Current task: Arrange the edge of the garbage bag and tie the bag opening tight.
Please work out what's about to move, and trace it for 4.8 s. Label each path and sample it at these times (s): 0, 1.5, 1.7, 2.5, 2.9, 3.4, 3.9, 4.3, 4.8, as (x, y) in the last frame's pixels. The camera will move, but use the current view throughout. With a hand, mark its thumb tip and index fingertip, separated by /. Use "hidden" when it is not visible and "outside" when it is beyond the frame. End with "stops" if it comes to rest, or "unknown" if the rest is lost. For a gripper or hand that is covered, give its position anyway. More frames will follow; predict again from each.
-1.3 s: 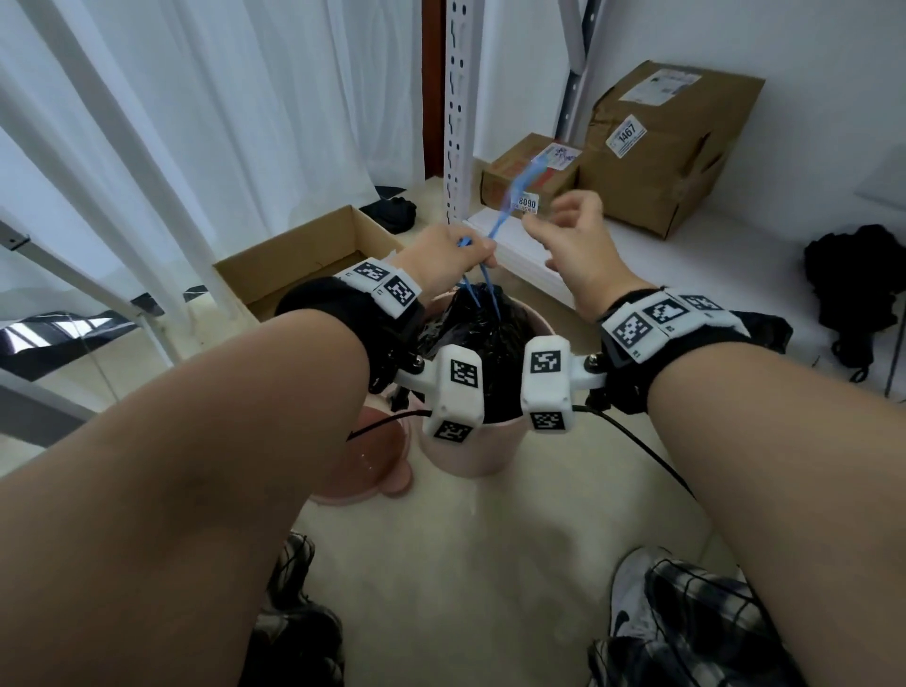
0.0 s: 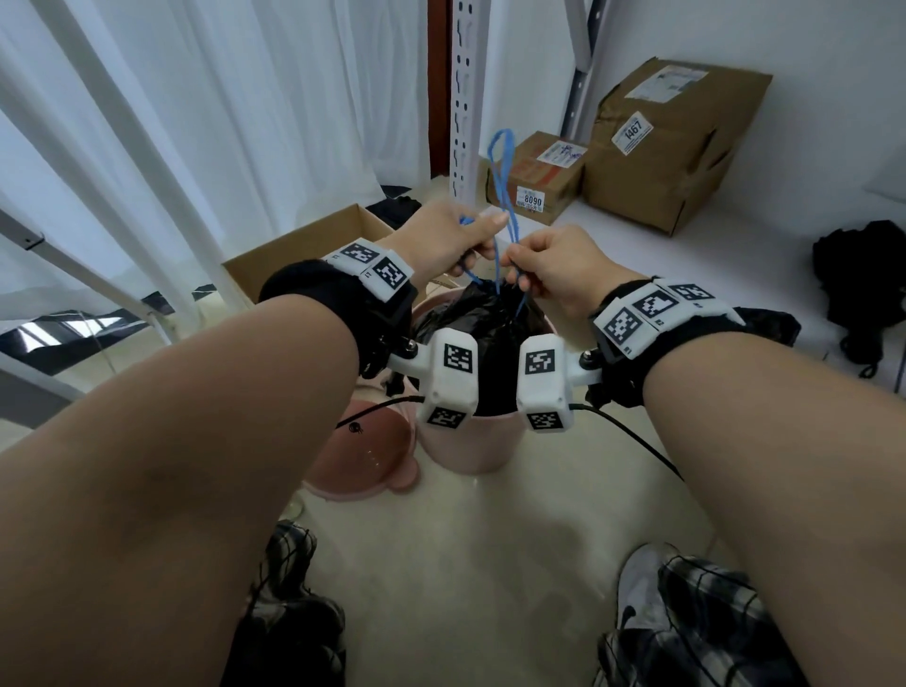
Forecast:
black garbage bag with blue drawstring: (488, 340) (492, 353) (494, 357) (508, 348) (505, 350) (493, 330) (504, 334) (505, 330) (493, 352)
left hand: (504, 211)/(488, 248) (476, 292)/(459, 296) (497, 297)/(507, 288) (526, 281)/(533, 284) (507, 277)/(507, 278) (512, 247)/(521, 264) (480, 191)/(494, 210) (461, 198)/(466, 216) (494, 292)/(469, 304)
right hand: (510, 249)/(506, 268) (534, 254)/(519, 280) (520, 269)/(511, 280) (528, 253)/(517, 262) (520, 272)/(517, 272) (526, 234)/(521, 233) (502, 243)/(502, 245) (557, 260)/(545, 270) (541, 237)/(541, 245)

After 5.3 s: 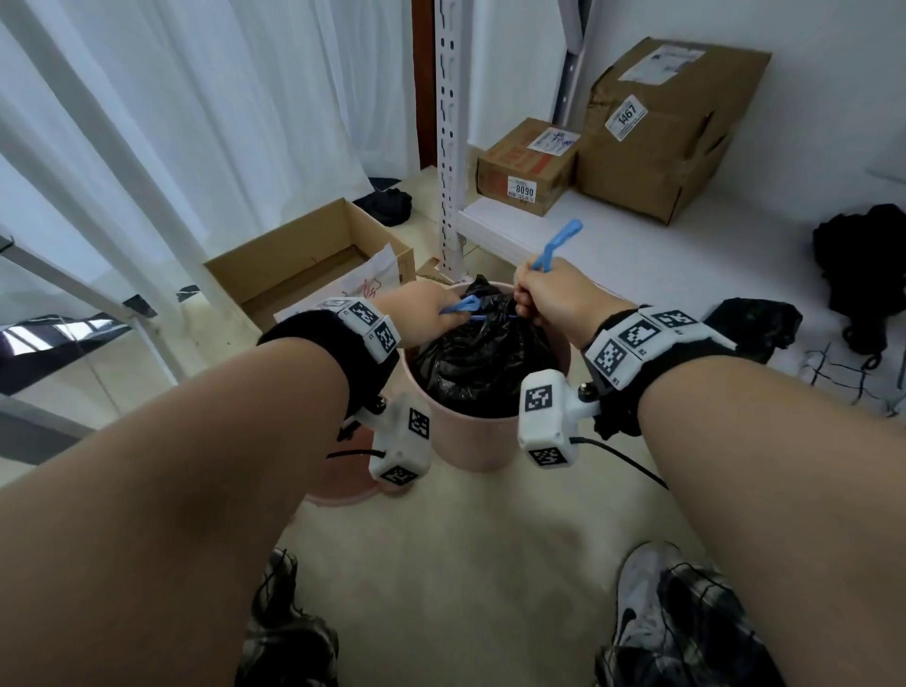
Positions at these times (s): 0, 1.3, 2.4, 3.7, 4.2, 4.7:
left hand: (467, 311)/(443, 326) (435, 310)/(423, 323) (474, 232)/(469, 272) (481, 300)/(471, 301) (475, 280)/(463, 291) (485, 280)/(478, 274)
right hand: (517, 265)/(517, 287) (510, 270)/(498, 261) (459, 243)/(452, 251) (484, 277)/(480, 280) (465, 289)/(476, 294) (472, 267)/(476, 287)

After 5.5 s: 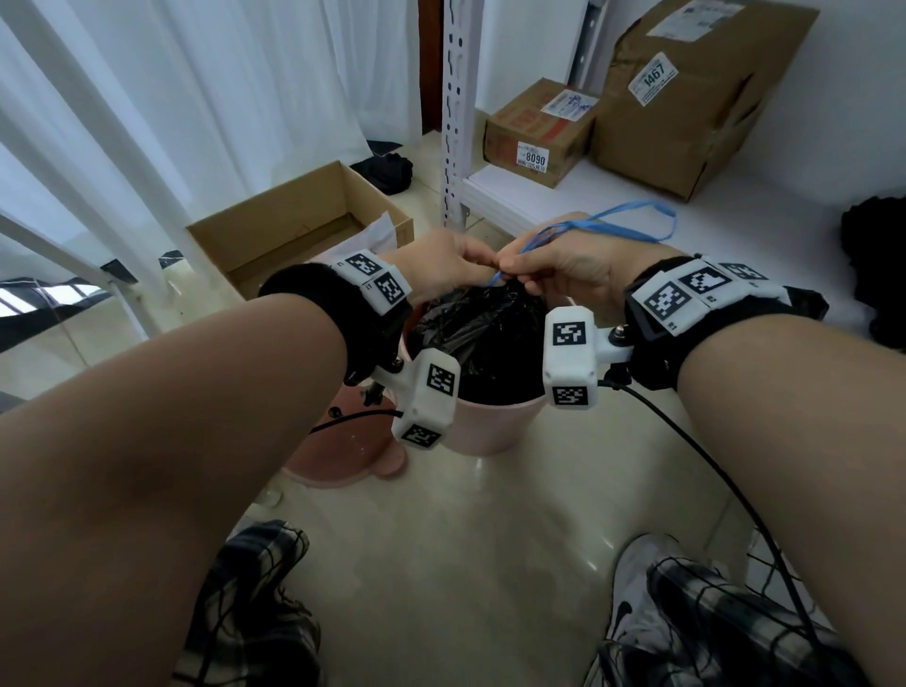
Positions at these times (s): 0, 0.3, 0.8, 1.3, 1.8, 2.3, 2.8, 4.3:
black garbage bag with blue drawstring: (484, 343) (489, 341) (481, 343) (483, 339) (489, 338) (488, 341) (513, 347) (502, 294)
pink trash can: (486, 421) (486, 421) (486, 421) (486, 421) (486, 421) (486, 421) (486, 421) (497, 372)
left hand: (503, 281)/(511, 277) (507, 277)/(515, 273) (503, 273)/(504, 277) (500, 251)/(493, 256) (487, 252)/(483, 270) (500, 270)/(480, 248) (498, 386)/(509, 294) (499, 238)/(532, 218)
right hand: (502, 266)/(503, 264) (509, 267)/(505, 268) (511, 258)/(507, 251) (508, 254)/(509, 263) (541, 257)/(543, 281) (574, 275)/(573, 291) (549, 315)/(559, 267) (583, 299)/(578, 306)

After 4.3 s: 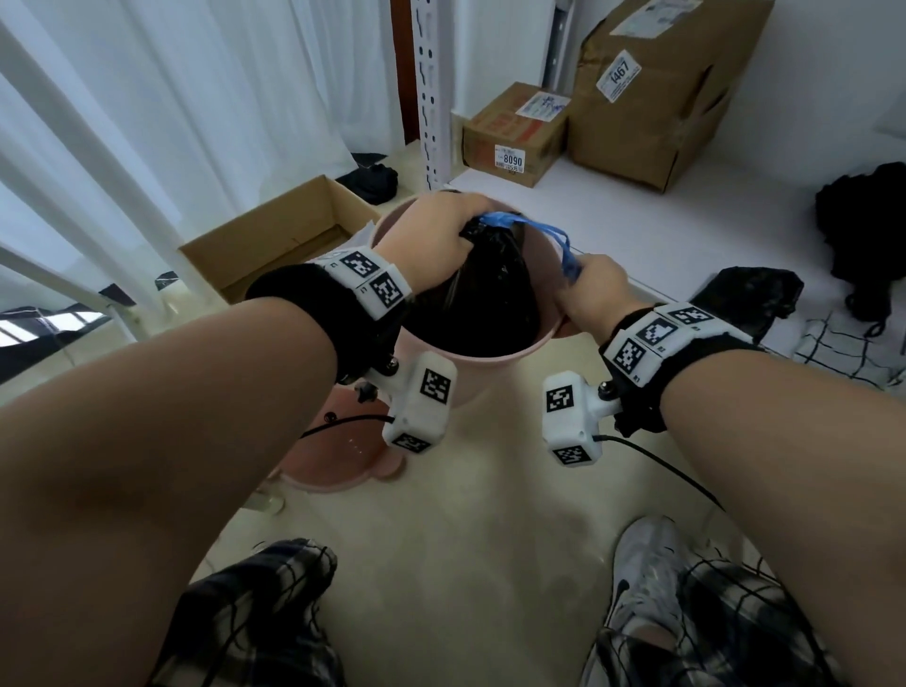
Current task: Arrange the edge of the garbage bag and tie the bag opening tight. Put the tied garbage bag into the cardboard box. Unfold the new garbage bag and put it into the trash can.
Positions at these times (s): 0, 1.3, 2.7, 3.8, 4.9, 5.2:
black garbage bag with blue drawstring: (478, 290) (472, 254) (319, 185) (312, 245) (266, 232) (266, 232)
new black garbage bag: (747, 300) (747, 300) (747, 300) (747, 300) (747, 300) (763, 284)
pink trash can: (478, 365) (478, 378) (508, 357) stops
left hand: (471, 237)/(502, 216) (423, 152)/(442, 137) (254, 80)/(246, 83) (261, 181)/(239, 182) (579, 250)/(575, 240) (638, 255)/(635, 244)
right hand: (558, 290)/(553, 297) (556, 295)/(559, 307) (342, 206)/(344, 140) (352, 227)/(345, 185) (659, 308)/(664, 268) (680, 333)/(704, 285)

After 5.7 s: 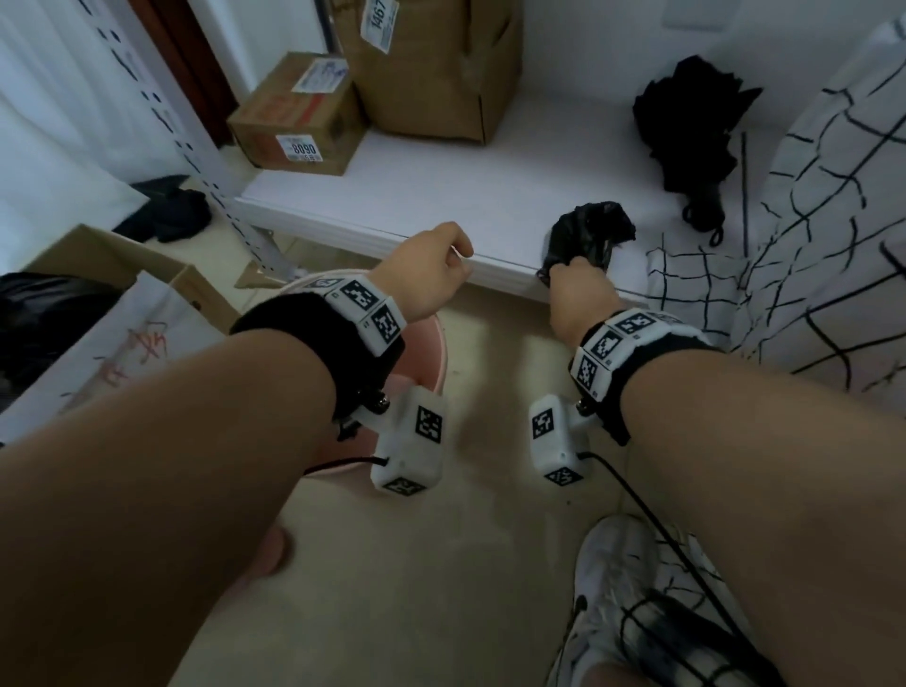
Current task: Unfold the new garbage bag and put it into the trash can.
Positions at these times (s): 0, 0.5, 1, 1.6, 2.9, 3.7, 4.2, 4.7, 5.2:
new black garbage bag: (587, 238) (399, 199) (153, 310) (230, 199) (208, 220) (248, 235) (148, 191) (246, 264) (233, 297)
left hand: (464, 261)/(464, 253) (254, 222)/(244, 193) outside (96, 245)/(117, 224) (96, 253)/(134, 199) outside/(60, 179) outside outside outside
right hand: (565, 311)/(560, 284) (383, 157)/(372, 146) (15, 277)/outside (181, 126)/(191, 103) outside/(35, 145) (122, 74)/(125, 111) outside (67, 171)/(46, 188) outside/(57, 128)

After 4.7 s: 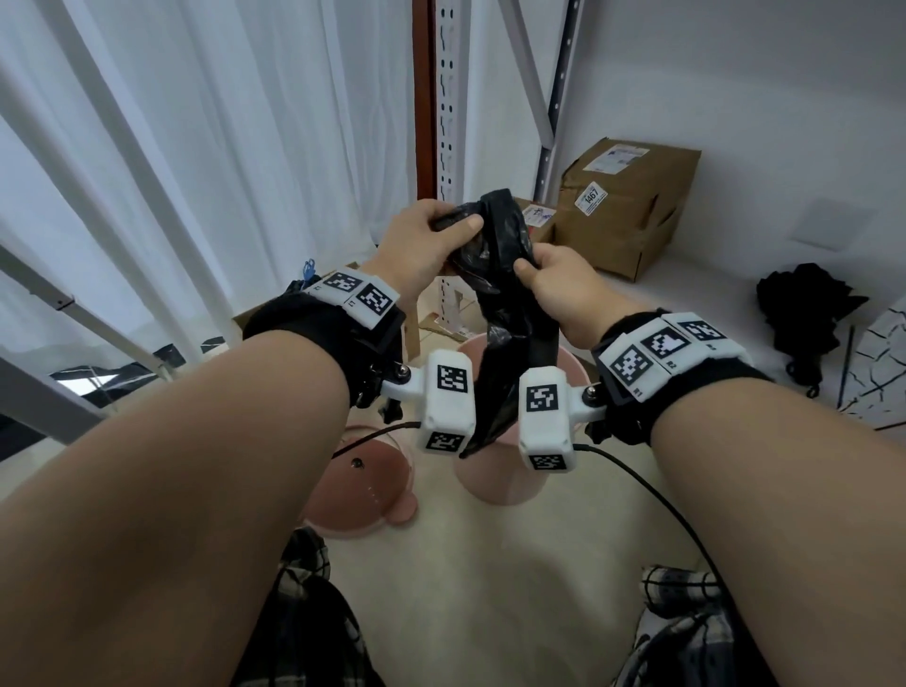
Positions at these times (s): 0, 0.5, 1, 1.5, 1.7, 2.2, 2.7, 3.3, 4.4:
new black garbage bag: (507, 312) (496, 327) (482, 301) (486, 295) (488, 290) (485, 298) (512, 288) (531, 320) (507, 342)
left hand: (476, 221)/(469, 221) (455, 197)/(449, 209) (458, 219)/(464, 221) (457, 239)/(456, 255) (450, 230)/(455, 252) (521, 242)/(503, 237) (421, 191)/(427, 213) (449, 256)/(449, 275) (504, 248)/(499, 275)
right hand: (517, 260)/(494, 261) (489, 280)/(509, 243) (512, 247)/(503, 258) (548, 231)/(531, 249) (533, 220)/(530, 224) (515, 204)/(492, 216) (619, 218)/(599, 240) (663, 245)/(646, 274) (498, 266)/(541, 205)

